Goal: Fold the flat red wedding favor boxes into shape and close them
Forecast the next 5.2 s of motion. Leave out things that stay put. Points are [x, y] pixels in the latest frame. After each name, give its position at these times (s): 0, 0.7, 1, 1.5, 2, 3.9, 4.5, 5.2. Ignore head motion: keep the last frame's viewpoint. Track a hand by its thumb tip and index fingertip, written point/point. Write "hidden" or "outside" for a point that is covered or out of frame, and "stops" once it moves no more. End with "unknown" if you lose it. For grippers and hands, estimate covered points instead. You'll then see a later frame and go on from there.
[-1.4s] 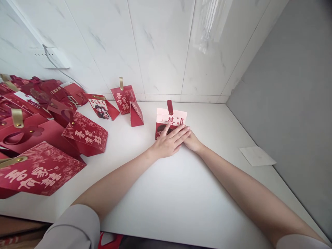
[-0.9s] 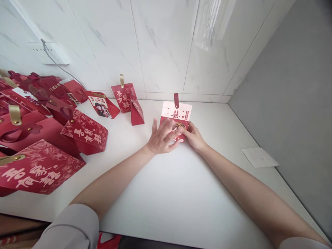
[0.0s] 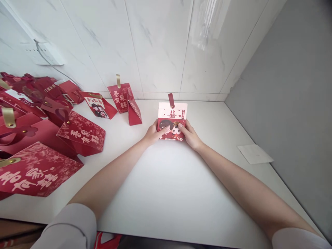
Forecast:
red and pale pink favor box with cartoon couple: [172, 122] [180, 115] [180, 115] [180, 115] [180, 115] [168, 121] stops
left hand: [170, 127]/[168, 121] [184, 142]/[173, 121] [212, 166]/[219, 139] [208, 179]/[233, 151] [216, 183]/[227, 175] [157, 117]/[163, 119] stops
right hand: [180, 124]/[176, 117] [188, 122]/[193, 109] [147, 137]/[139, 137] [130, 131]/[138, 133] [124, 134]/[134, 137] [174, 131]/[178, 120] [180, 129]/[178, 118] [180, 128]/[177, 120]

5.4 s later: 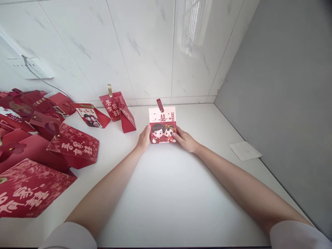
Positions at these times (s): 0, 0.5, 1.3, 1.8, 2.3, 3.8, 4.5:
left hand: [149, 125]/[156, 126] [150, 125]/[156, 125] [149, 125]/[156, 126] [149, 125]/[156, 126] [149, 125]/[156, 126] [148, 124]/[156, 126] [149, 125]/[148, 123]
right hand: [173, 133]/[170, 124] [173, 132]/[168, 125] [172, 133]/[168, 126] [173, 133]/[169, 127] [173, 133]/[169, 126] [169, 145]/[169, 124] [171, 142]/[172, 122]

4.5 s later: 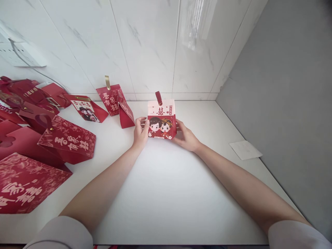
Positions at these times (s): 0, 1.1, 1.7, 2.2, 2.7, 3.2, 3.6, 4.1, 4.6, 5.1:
red and pale pink favor box with cartoon couple: [161, 120] [168, 128] [167, 127] [167, 126] [167, 126] [167, 127] [168, 127] [168, 126] stops
left hand: [148, 121]/[147, 119] [165, 136]/[165, 120] [164, 136]/[164, 120] [165, 136]/[164, 120] [165, 136]/[164, 120] [165, 136]/[164, 120] [165, 136]/[164, 120] [165, 136]/[164, 120] [160, 130]/[166, 121] [160, 130]/[167, 122]

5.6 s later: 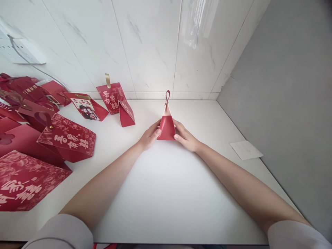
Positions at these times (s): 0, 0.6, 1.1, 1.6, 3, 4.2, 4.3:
left hand: [161, 129]/[166, 120] [145, 120]/[153, 114] [153, 122]/[153, 117] [149, 119]/[155, 120] [150, 120]/[155, 121] [170, 137]/[151, 113] [169, 136]/[151, 114]
right hand: [174, 136]/[171, 118] [173, 134]/[174, 115] [174, 130]/[175, 115] [173, 131]/[171, 126] [175, 128]/[173, 127] [173, 133]/[175, 118] [172, 135]/[173, 119]

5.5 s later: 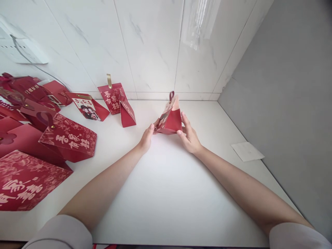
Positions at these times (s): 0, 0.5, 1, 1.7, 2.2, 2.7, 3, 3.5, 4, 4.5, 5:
red and pale pink favor box with cartoon couple: [170, 118] [175, 118] [172, 116] [171, 125] [168, 126] stops
left hand: [153, 124]/[159, 118] [163, 133]/[158, 114] [163, 132]/[155, 113] [164, 134]/[161, 117] [161, 134]/[158, 116] [160, 134]/[154, 113] [160, 134]/[156, 116] [160, 134]/[156, 115] unknown
right hand: [177, 131]/[180, 114] [189, 120]/[180, 127] [183, 124]/[179, 116] [185, 124]/[186, 114] [171, 135]/[181, 113] [172, 136]/[178, 115] [172, 136]/[175, 118] stops

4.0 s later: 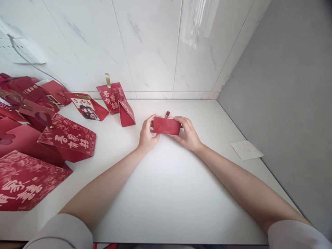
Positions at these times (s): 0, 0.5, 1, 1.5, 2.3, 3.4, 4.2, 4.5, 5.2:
red and pale pink favor box with cartoon couple: [167, 125] [167, 125] [167, 125] [165, 125] [164, 126] [168, 138] [170, 136] [170, 134] [173, 133]
right hand: [171, 135]/[174, 118] [171, 136]/[174, 119] [171, 136]/[174, 118] [171, 134]/[171, 121] [177, 130]/[181, 117] [177, 128]/[176, 126] [178, 128]/[179, 128] [173, 130]/[174, 127] [180, 119]/[179, 106]

